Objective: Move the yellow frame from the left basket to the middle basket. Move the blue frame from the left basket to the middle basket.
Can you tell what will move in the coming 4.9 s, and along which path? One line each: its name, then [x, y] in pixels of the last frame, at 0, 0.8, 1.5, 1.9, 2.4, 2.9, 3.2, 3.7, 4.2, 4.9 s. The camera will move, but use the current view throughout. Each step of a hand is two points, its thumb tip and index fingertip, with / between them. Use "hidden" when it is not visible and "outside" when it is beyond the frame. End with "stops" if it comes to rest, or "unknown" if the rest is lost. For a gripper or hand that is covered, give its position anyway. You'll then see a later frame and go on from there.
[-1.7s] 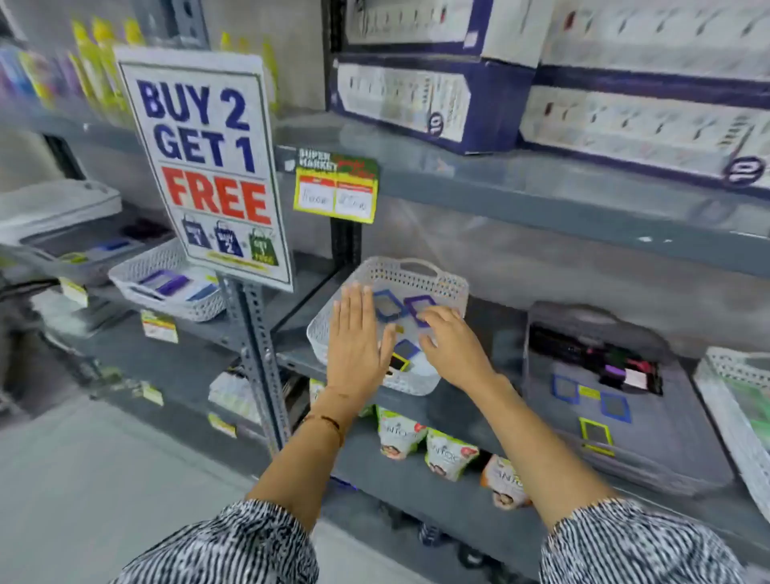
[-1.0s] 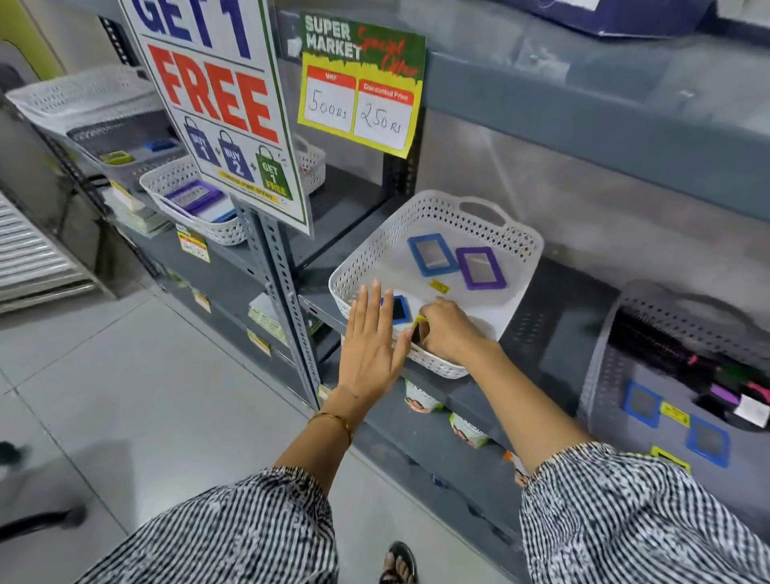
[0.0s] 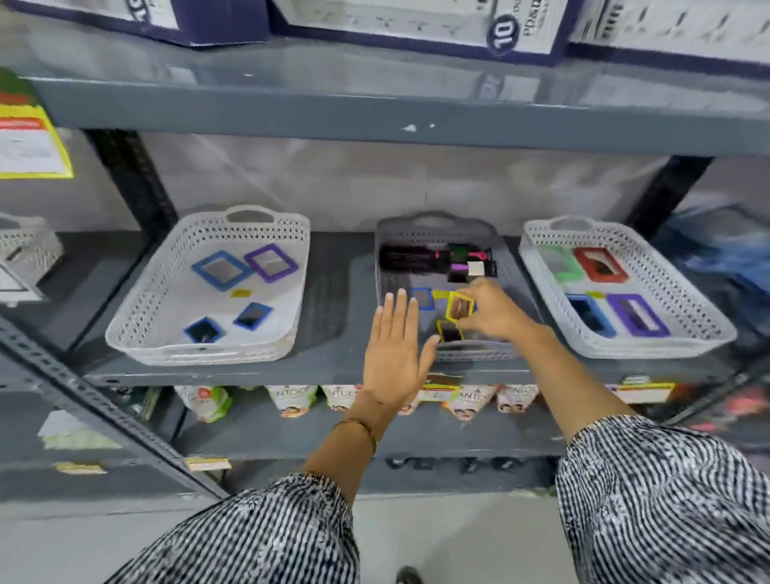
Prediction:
small yellow frame: [458, 307] [458, 325] stops
small blue frame: [253, 315] [253, 315] [253, 315] [253, 315] [253, 315] [248, 319] [248, 300] [435, 277] [467, 289] [467, 291]
left hand: [433, 336]/[410, 302] [439, 334]/[409, 308] [437, 333]/[412, 306] [356, 314]/[321, 289] [249, 321]/[211, 314] [241, 327]/[206, 321] [237, 328]/[198, 318] [411, 294]/[390, 274] [437, 313]/[416, 296] [436, 312]/[418, 304]
right hand: [457, 325]/[456, 317] [463, 338]/[454, 323] [463, 340]/[450, 320] [391, 292]/[379, 274] [250, 297]/[261, 290] [254, 327]/[249, 307] [259, 308]/[256, 300] [435, 294]/[430, 263] [474, 303]/[469, 298] [470, 308]/[461, 279]

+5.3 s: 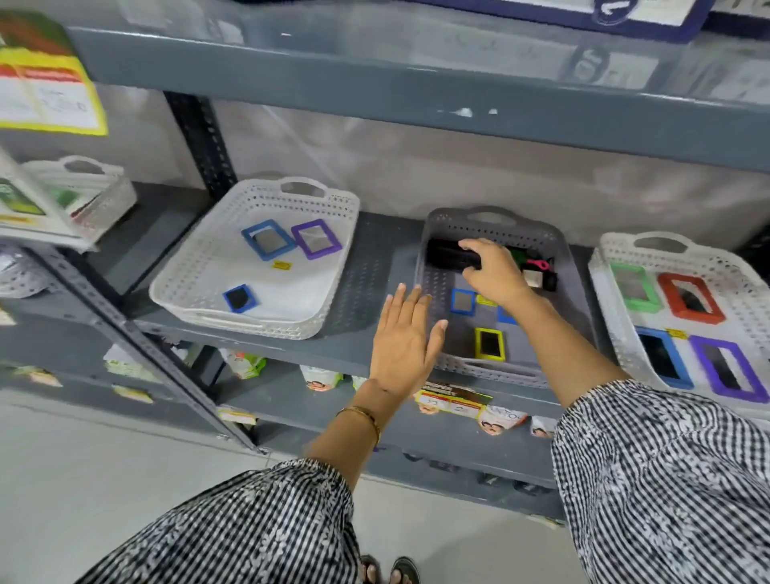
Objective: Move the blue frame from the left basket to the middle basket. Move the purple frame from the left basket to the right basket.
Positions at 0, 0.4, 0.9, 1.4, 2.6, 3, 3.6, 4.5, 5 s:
small blue frame: [239, 297] [239, 298] [239, 298] [252, 283] [454, 295] [453, 297] stops
purple frame: [315, 238] [315, 238] [315, 238] [315, 238] [315, 238] [315, 238] [315, 238] [298, 235] [378, 203]
left hand: [439, 319]/[424, 294] [266, 304]/[237, 287] [238, 305]/[207, 287] [230, 308]/[190, 289] [441, 325]/[425, 297] [439, 328]/[425, 300] [330, 273]/[300, 246] [281, 270]/[248, 253] [343, 268]/[319, 245]
right hand: [468, 270]/[460, 243] [299, 277]/[288, 256] [244, 308]/[228, 297] [261, 296]/[250, 271] [460, 313]/[461, 281] [461, 313]/[459, 282] [352, 233]/[358, 221] [284, 248]/[314, 228] [366, 229]/[405, 208]

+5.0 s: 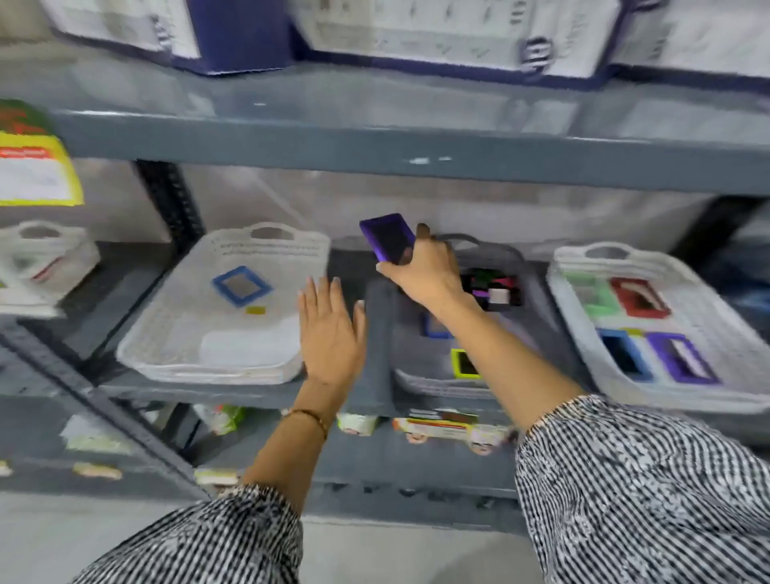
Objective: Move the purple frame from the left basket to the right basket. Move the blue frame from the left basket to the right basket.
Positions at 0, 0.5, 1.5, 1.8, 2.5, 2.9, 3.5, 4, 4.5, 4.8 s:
purple frame: [389, 238] [696, 325] [697, 365] [703, 375] hidden hidden hidden [695, 369] stops
large blue frame: [241, 285] [241, 285] [241, 285] [241, 285] [241, 285] [271, 276] [266, 267] [518, 251] [649, 338] [641, 354]
left hand: [359, 301]/[334, 281] [666, 359]/[633, 319] [651, 377]/[620, 350] [671, 370]/[637, 339] [309, 293]/[274, 273] [262, 289]/[228, 277] [254, 292]/[220, 277] [528, 309]/[492, 282] [671, 351]/[638, 317] [662, 341]/[634, 310]
right hand: [379, 263]/[414, 242] [699, 341]/[730, 354] [715, 385]/[749, 375] [719, 347]/[747, 352] [333, 270]/[347, 260] [256, 286]/[279, 269] [256, 282]/[281, 257] [513, 275]/[545, 258] [652, 351]/[688, 340] [641, 366]/[682, 351]

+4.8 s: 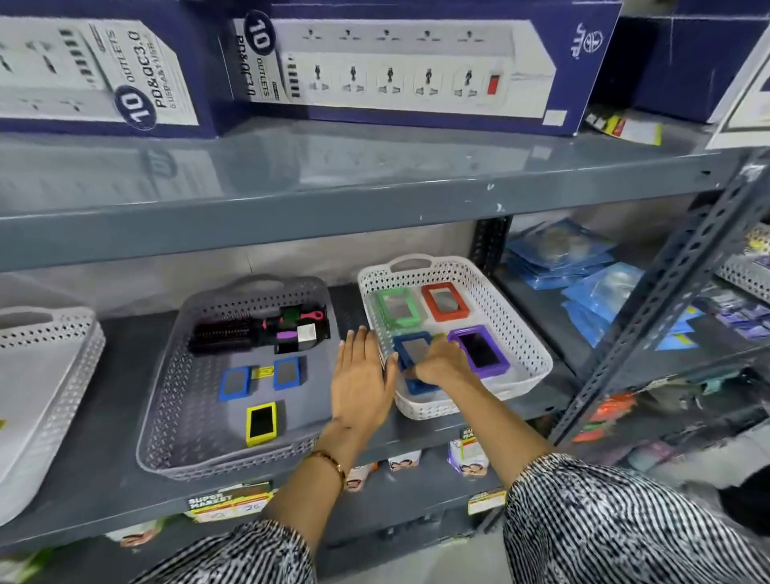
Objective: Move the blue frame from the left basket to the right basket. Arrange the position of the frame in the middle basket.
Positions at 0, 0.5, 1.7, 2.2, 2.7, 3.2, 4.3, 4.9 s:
left hand: [390, 351]/[369, 327] [389, 360]/[368, 335] [370, 384]/[351, 361] [372, 383]/[353, 359] [372, 384]/[354, 362] [371, 384]/[355, 361] [325, 364]/[306, 343] [192, 398]/[172, 376]
right hand: [404, 372]/[440, 344] [406, 365]/[432, 356] [402, 381]/[439, 345] [450, 369]/[482, 344] [458, 377]/[484, 345] [459, 374]/[487, 344] [387, 310]/[401, 291] [267, 434]/[264, 401]

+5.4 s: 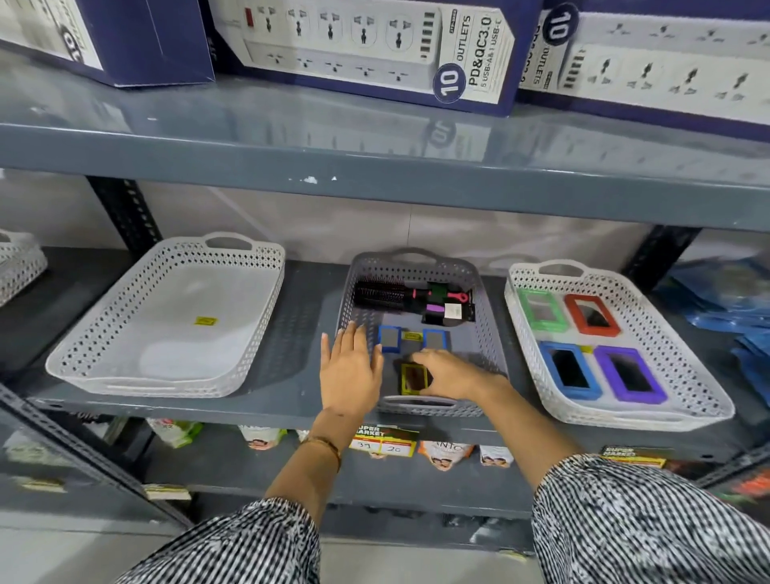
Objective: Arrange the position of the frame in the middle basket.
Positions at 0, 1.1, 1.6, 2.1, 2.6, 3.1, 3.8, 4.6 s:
right hand: [417, 393]/[412, 374] [398, 343]/[387, 339] [391, 351]/[384, 333] [437, 359]/[426, 318] [435, 357]/[423, 317] [396, 344]/[395, 321] [403, 350]/[402, 347] [397, 338]/[397, 306]

